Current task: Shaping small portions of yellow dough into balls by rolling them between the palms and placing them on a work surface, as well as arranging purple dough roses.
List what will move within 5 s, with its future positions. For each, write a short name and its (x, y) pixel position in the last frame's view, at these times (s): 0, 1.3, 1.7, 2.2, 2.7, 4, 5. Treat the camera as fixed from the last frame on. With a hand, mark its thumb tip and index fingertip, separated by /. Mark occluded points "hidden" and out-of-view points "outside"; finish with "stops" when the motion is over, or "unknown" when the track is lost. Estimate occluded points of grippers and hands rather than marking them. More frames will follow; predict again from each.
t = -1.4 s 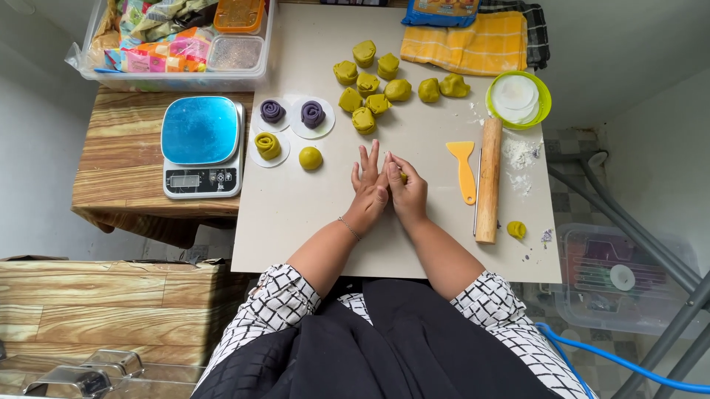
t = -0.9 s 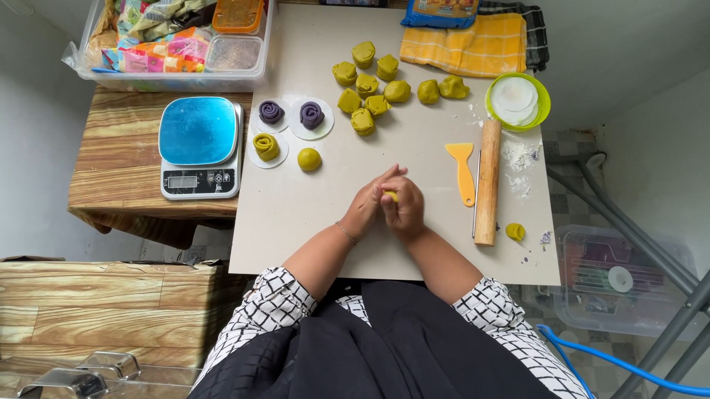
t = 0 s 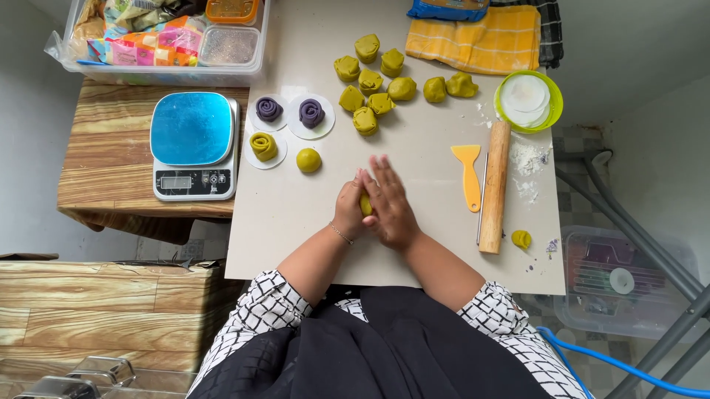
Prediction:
yellow dough portion: (366, 205) (364, 191) (365, 189) (369, 185) (368, 187) (397, 205) (367, 204)
left hand: (359, 169)/(372, 205) (359, 165)/(390, 167) (357, 159)/(382, 174) (388, 186)/(381, 183) (386, 179)/(386, 195) (375, 173)/(403, 170) (371, 168)/(376, 201)
right hand: (365, 224)/(363, 172) (361, 198)/(358, 164) (368, 212)/(369, 171) (376, 204)/(375, 166) (386, 188)/(376, 162) (378, 185)/(380, 202) (372, 204)/(374, 156)

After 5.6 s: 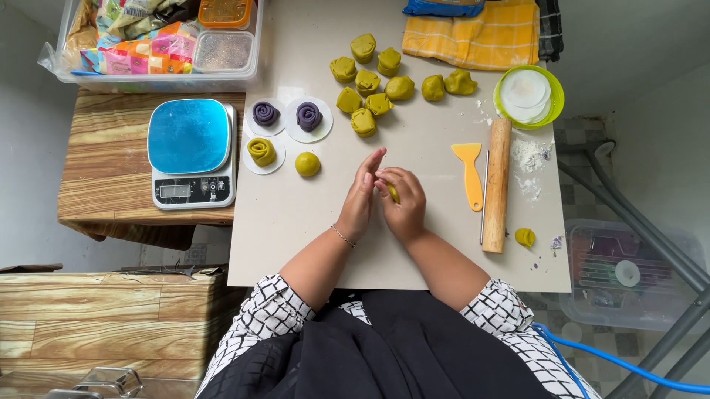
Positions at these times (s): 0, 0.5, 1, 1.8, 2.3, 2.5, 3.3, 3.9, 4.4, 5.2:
yellow dough portion: (393, 193) (394, 212) (366, 195) (367, 182) (348, 190) (363, 199) (385, 211) (367, 192) (359, 191) (376, 193)
left hand: (369, 175)/(379, 150) (381, 177)/(413, 179) (363, 164)/(381, 172) (385, 177)/(386, 168) (372, 171)/(365, 201) (365, 170)/(368, 197) (368, 175)/(402, 162) (360, 169)/(392, 172) (352, 163)/(366, 183) (389, 184)/(388, 180)
right hand: (375, 183)/(378, 174) (377, 200)/(381, 179) (360, 205)/(367, 165) (399, 188)/(392, 156) (396, 187)/(382, 165) (387, 192)/(376, 169) (375, 197)/(374, 182) (366, 209)/(362, 177) (366, 224)/(373, 172) (396, 193)/(388, 165)

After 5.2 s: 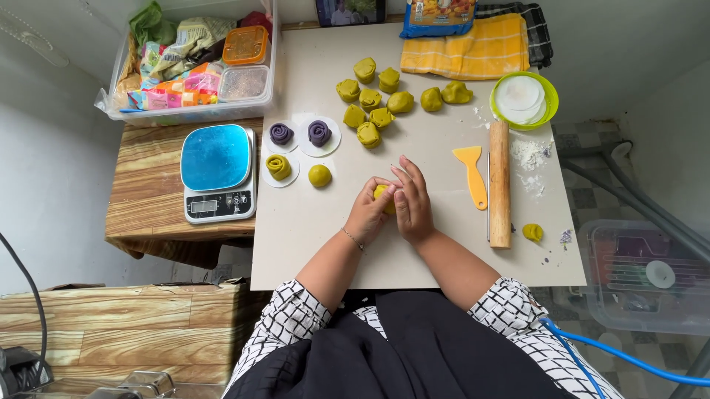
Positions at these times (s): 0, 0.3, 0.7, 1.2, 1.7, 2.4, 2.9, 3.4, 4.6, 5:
yellow dough portion: (383, 196) (375, 195) (372, 203) (387, 194) (395, 195) (406, 197) (413, 191) (410, 189) (406, 190) (408, 198)
left hand: (394, 187)/(394, 184) (391, 187)/(395, 190) (376, 185)/(382, 208) (394, 184)/(392, 179) (393, 197)/(390, 164) (384, 199)/(391, 181) stops
right hand: (400, 193)/(392, 168) (403, 189)/(389, 174) (389, 193)/(377, 177) (401, 176)/(379, 167) (391, 177)/(373, 196) (401, 184)/(396, 193) (393, 187)/(401, 186) (388, 185)/(395, 183) (390, 187)/(395, 181) (385, 187)/(393, 193)

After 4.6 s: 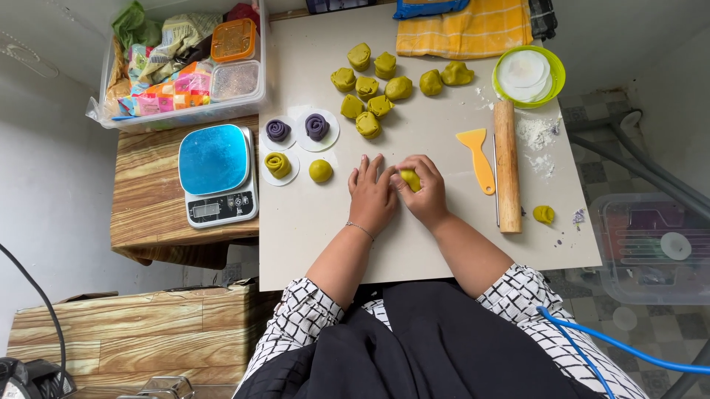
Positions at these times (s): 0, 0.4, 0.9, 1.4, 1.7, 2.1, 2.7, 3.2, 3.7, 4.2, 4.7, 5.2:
yellow dough portion: (410, 178) (413, 186) (416, 188) (409, 169) (411, 169) (407, 163) (415, 169) (408, 164) (409, 163) (416, 168) (420, 153) (421, 152)
right hand: (394, 176)/(399, 169) (389, 177)/(397, 182) (396, 175)/(412, 195) (398, 172)/(409, 147) (404, 171)/(406, 159) (398, 176)/(418, 137) (403, 172)/(409, 159) (403, 173)/(406, 148) (396, 177)/(412, 145) (412, 165)/(410, 158) (401, 161)/(425, 137) (426, 146)/(418, 141)

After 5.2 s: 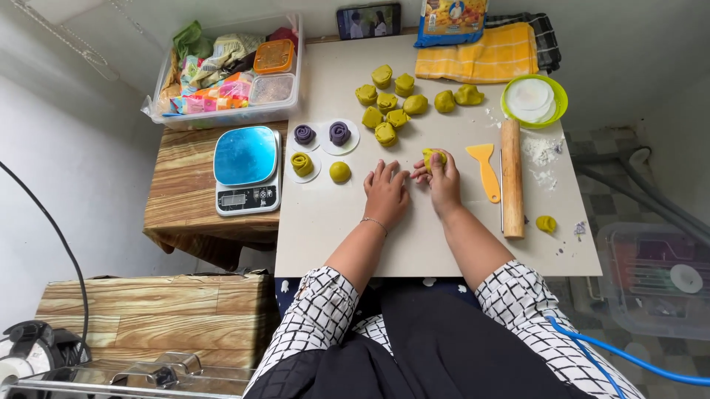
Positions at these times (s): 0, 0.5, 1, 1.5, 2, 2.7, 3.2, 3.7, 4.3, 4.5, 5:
yellow dough portion: (434, 158) (427, 159) (425, 168) (434, 168) (441, 175) (438, 179) (432, 172) hidden hidden hidden (425, 175)
left hand: (402, 190)/(408, 176) (401, 190)/(407, 176) (403, 187)/(405, 175) (403, 188)/(407, 174) (402, 189)/(406, 175) (402, 191)/(407, 177) (400, 173)/(409, 165) (402, 161)/(427, 162) (405, 168)/(417, 164) (411, 167)/(422, 152) (420, 175)/(416, 149)
right hand: (439, 152)/(432, 149) (429, 158)/(428, 145) (406, 169)/(418, 157) (421, 166)/(418, 159) (424, 161)/(426, 181) (429, 162)/(431, 178) (420, 167)/(420, 161) (411, 181)/(396, 149) (419, 167)/(408, 154) (416, 169)/(404, 164) (428, 152)/(419, 173)

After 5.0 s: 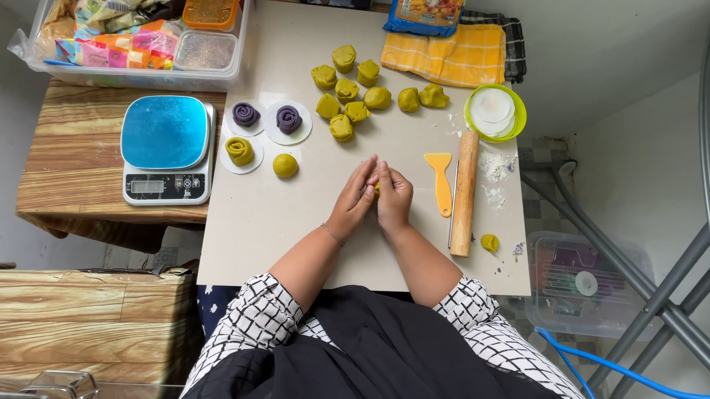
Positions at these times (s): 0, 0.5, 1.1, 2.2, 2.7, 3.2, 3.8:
yellow dough portion: (377, 187) (343, 191) (353, 201) hidden hidden (363, 175) (375, 171)
left hand: (372, 186)/(371, 156) (326, 170)/(360, 157) (355, 174)/(360, 196) (355, 179)/(364, 184) (363, 183)/(368, 179) (365, 179)/(369, 168) (365, 179)/(366, 160)
right hand: (383, 163)/(370, 183) (353, 189)/(353, 180) (362, 201)/(362, 158) (370, 176)/(347, 170) (380, 168)/(360, 159) (372, 159)/(353, 154) (364, 165)/(355, 154)

